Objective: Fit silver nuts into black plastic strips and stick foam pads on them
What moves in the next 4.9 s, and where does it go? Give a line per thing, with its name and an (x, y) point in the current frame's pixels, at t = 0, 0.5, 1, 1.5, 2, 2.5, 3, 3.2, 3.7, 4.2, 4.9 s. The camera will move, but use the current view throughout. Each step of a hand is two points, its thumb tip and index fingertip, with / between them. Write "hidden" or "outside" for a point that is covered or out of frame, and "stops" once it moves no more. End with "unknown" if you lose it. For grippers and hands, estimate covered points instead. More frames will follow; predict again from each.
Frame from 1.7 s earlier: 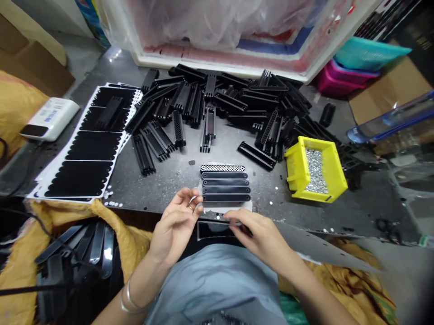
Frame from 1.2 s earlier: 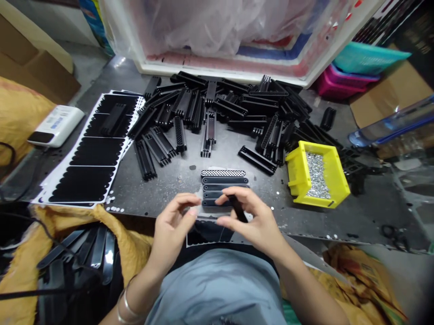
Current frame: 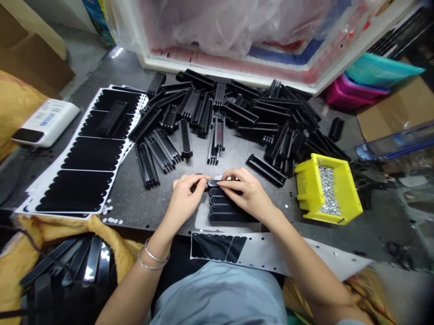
bunch of padded black strips: (229, 204) (229, 204) (228, 202) (207, 202) (54, 323) hidden hidden hidden hidden hidden hidden
yellow woven sack of strips: (68, 271) (68, 271) (68, 271) (68, 271) (68, 271) outside outside (68, 320) outside (69, 270) (69, 270)
black plastic strip: (266, 171) (266, 171) (266, 171) (266, 171) (266, 171) (266, 171) (266, 171) (266, 171) (266, 171) (241, 178) (224, 209)
left hand: (205, 179)/(212, 180) (211, 180)/(210, 184) (221, 194)/(220, 169) (216, 231)/(184, 189) (61, 324)/outside outside (117, 244)/(102, 231) (109, 243)/(96, 231) outside (183, 292)/(193, 267) (219, 213)/(223, 207)
right hand: (222, 186)/(214, 186) (248, 182)/(244, 183) (232, 210)/(232, 181) (286, 223)/(272, 206) (167, 283)/(156, 262) (109, 245)/(117, 250) (97, 267)/(85, 248) (96, 319)/(50, 318) (131, 324)/(129, 321) (250, 186)/(242, 177) (257, 169)/(256, 152)

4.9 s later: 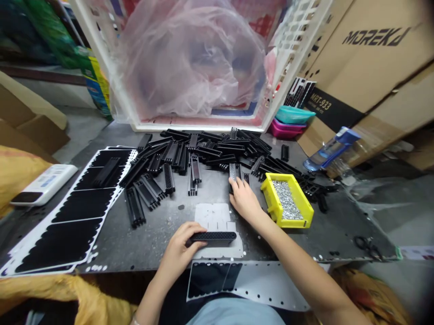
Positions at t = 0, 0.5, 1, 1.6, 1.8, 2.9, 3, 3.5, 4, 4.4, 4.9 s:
black plastic strip: (212, 237) (215, 238) (215, 241) (214, 239) (215, 240) (215, 241) (215, 241) (215, 240) (223, 237) (213, 244) (215, 240)
black plastic strip: (233, 175) (210, 196) (210, 224) (213, 230) (214, 231) (215, 232) (214, 232) (215, 232) (223, 228) (208, 236) (214, 230)
black plastic strip: hidden hidden hidden (216, 205) (207, 220) (214, 226) (214, 226) (212, 223) (222, 220) (206, 226) (213, 220)
black plastic strip: hidden hidden hidden (221, 193) (221, 193) (212, 215) (211, 216) (211, 215) (221, 212) (225, 210) (213, 210)
black plastic strip: hidden hidden hidden (236, 190) (236, 190) (237, 196) (221, 198) (209, 209) (218, 207) (216, 207) (213, 207)
pinch of silver nuts: hidden hidden hidden hidden hidden hidden hidden hidden (287, 191) (206, 213) (212, 215)
left hand: (204, 239)/(207, 231) (204, 244)/(207, 235) (203, 243)/(204, 234) (207, 243)/(205, 227) (200, 236)/(203, 230) (211, 247)/(199, 208) (212, 247)/(195, 206) (213, 247)/(191, 203) (221, 242)/(212, 202) (218, 244)/(206, 205) (218, 246)/(200, 204)
right hand: (233, 193)/(229, 179) (221, 208)/(213, 202) (221, 225)/(215, 219) (225, 208)/(221, 201) (222, 217)/(213, 222) (237, 201)/(235, 194) (226, 203)/(224, 197) (281, 201)/(274, 194) (288, 194)/(286, 194) (212, 232)/(200, 220) (227, 221)/(224, 201)

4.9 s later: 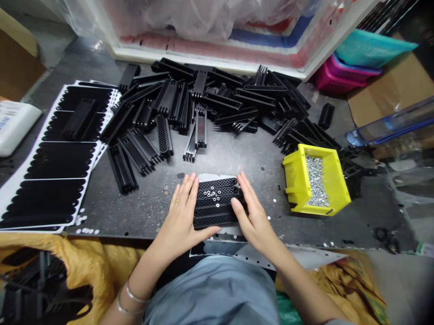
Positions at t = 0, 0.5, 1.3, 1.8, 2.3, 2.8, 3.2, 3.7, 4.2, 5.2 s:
left hand: (218, 225)/(201, 179) (196, 195)/(202, 192) (187, 196)/(197, 185) (211, 226)/(206, 172) (207, 220)/(203, 190) (207, 224)/(203, 193) (207, 226)/(203, 195) (218, 225)/(213, 175) (220, 222)/(213, 174) (191, 202)/(195, 198)
right hand: (233, 201)/(232, 177) (238, 187)/(234, 184) (235, 188)/(230, 185) (235, 208)/(225, 200) (241, 197)/(234, 192) (219, 195)/(211, 190) (240, 188)/(235, 191) (245, 186)/(236, 190) (251, 182)/(248, 183) (234, 199)/(233, 198)

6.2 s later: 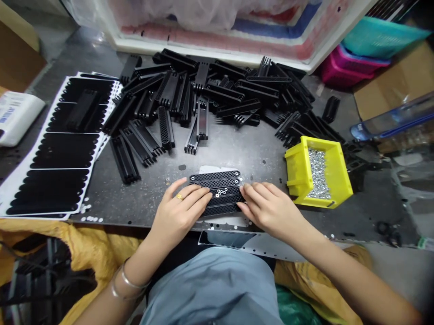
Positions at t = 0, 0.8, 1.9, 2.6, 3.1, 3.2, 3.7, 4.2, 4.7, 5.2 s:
white backing sheet with foam pads: (264, 244) (264, 244) (264, 244) (264, 244) (264, 244) (264, 244) (264, 244) (264, 244) (275, 248) (274, 251)
pinch of silver nuts: (222, 192) (222, 192) (222, 192) (222, 192) (222, 192) (222, 192) (222, 192) (273, 194) hidden hidden
left hand: (206, 202)/(215, 197) (193, 206)/(200, 198) (195, 212)/(201, 209) (203, 217)/(202, 201) (204, 211)/(194, 175) (204, 211)/(194, 176) (216, 221)/(204, 184) (264, 250)/(269, 221) (198, 241)/(208, 232) (206, 230)/(209, 239)
right hand: (239, 203)/(240, 193) (248, 201)/(244, 197) (239, 200)/(236, 198) (235, 206)/(232, 200) (199, 228)/(197, 219) (200, 229)/(198, 221) (237, 203)/(227, 192) (289, 182)/(275, 174) (241, 240)/(229, 234) (226, 251)/(219, 244)

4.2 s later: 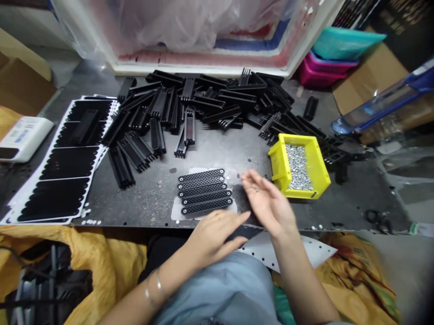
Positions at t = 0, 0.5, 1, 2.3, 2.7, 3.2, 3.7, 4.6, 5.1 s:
white backing sheet with foam pads: (264, 250) (260, 239) (260, 242) (235, 237) (235, 237) (248, 237) (215, 231) (215, 231) (255, 243)
black foam pad: hidden hidden hidden (188, 208) (199, 206) stops
black foam pad: hidden hidden hidden hidden hidden (197, 249) (194, 214) (201, 199) (201, 199)
left hand: (247, 239)/(251, 212) (187, 235)/(196, 226) (194, 224)/(199, 234) (183, 209)/(182, 215) (181, 208)/(181, 214) (190, 226)/(193, 235) (182, 212)/(181, 217) (183, 202)/(181, 209) (184, 227)/(182, 230)
right hand: (267, 176)/(254, 169) (226, 232)/(215, 227) (214, 244)/(205, 236) (204, 215)/(199, 209) (224, 204)/(218, 202) (201, 243)/(193, 227) (207, 207)/(196, 196) (225, 196)/(220, 196) (211, 228)/(203, 221)

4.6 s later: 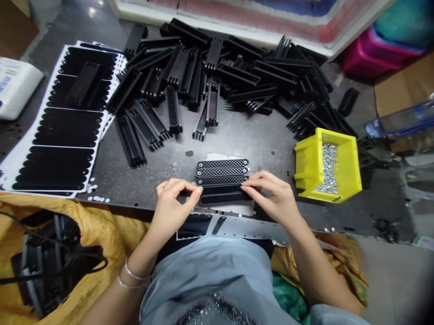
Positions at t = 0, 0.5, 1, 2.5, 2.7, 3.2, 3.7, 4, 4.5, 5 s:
white backing sheet with foam pads: (254, 229) (291, 248) (243, 240) (242, 231) stops
black foam pad: hidden hidden (253, 230) (217, 181) stops
black foam pad: hidden hidden hidden hidden hidden (233, 187) (201, 171) (212, 170) (226, 171) (226, 171)
left hand: (200, 190)/(197, 197) (200, 216)/(197, 219) (195, 209)/(194, 217) (198, 181)/(193, 175) (198, 188)/(194, 179) (186, 181)/(188, 177) (195, 171)/(197, 174) (195, 172)/(196, 176) (205, 176)/(203, 167) (240, 199)/(248, 175)
right hand: (249, 190)/(244, 189) (232, 222)/(224, 214) (245, 224)/(244, 213) (235, 194)/(228, 182) (201, 222)/(193, 212) (233, 187)/(226, 171) (206, 177)/(201, 176) (228, 174)/(222, 170) (262, 171)/(257, 168) (264, 188)/(257, 184)

